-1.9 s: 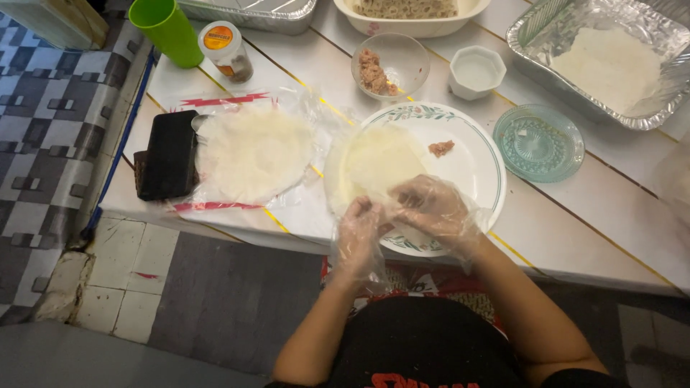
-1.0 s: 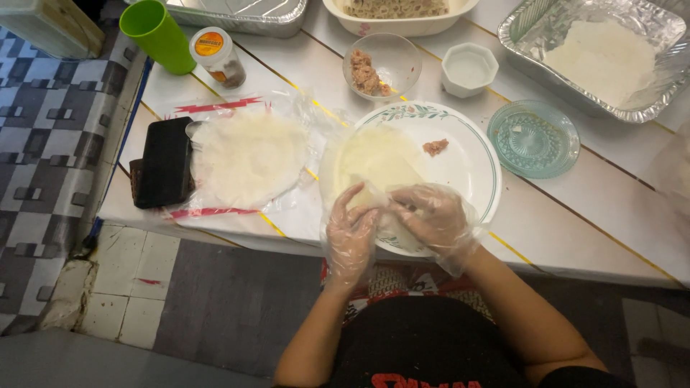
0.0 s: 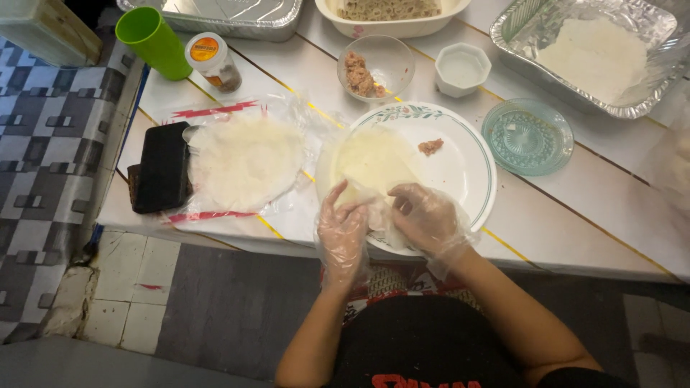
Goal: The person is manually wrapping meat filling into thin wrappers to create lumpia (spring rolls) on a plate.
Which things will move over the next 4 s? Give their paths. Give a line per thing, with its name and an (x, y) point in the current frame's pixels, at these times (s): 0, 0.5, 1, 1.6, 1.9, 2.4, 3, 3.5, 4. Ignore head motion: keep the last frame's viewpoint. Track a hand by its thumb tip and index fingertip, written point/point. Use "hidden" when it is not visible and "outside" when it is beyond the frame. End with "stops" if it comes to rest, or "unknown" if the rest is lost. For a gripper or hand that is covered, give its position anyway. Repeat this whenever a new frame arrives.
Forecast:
thin white lumpia wrapper: (381, 200) (380, 199) (370, 224) (400, 191) (394, 194) (416, 197) (421, 198) (406, 185) (397, 184)
left hand: (367, 212)/(344, 183) (371, 213)/(345, 184) (364, 199)/(383, 152) (366, 178)/(358, 143) (379, 171)/(367, 141) (392, 175)/(382, 160) (392, 172)/(388, 170) (377, 171)/(373, 164) (421, 195)/(397, 175)
right hand: (391, 209)/(390, 194) (381, 217)/(394, 178) (396, 203)/(385, 164) (422, 149)/(415, 163) (411, 151)/(406, 160) (406, 146)/(404, 153) (409, 144)/(412, 154) (416, 133)/(417, 142) (411, 145)/(416, 146)

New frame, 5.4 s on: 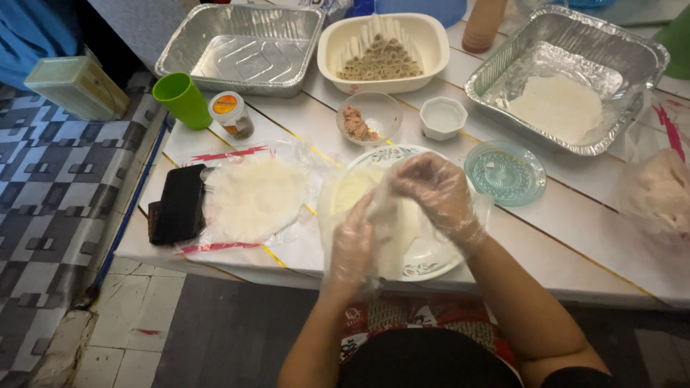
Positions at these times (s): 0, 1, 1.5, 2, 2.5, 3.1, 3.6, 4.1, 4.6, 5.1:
thin white lumpia wrapper: (390, 224) (387, 211) (387, 209) (390, 221) (390, 212) (387, 225) (384, 230) (383, 233) (382, 237) (382, 229)
left hand: (374, 224)/(370, 192) (320, 220)/(360, 206) (327, 225)/(354, 213) (340, 238)/(358, 225) (352, 233)/(364, 216) (375, 244)/(366, 225) (358, 235)/(365, 236) (360, 241)/(363, 236) (361, 241)/(361, 230) (383, 251)/(369, 232)
right hand: (386, 182)/(396, 166) (377, 261)/(377, 231) (383, 252)/(382, 247) (377, 253)/(377, 251) (374, 243)/(378, 242) (376, 242)/(377, 234) (371, 256)/(367, 245) (373, 244)/(373, 223) (378, 244)/(376, 221) (376, 243)/(380, 232)

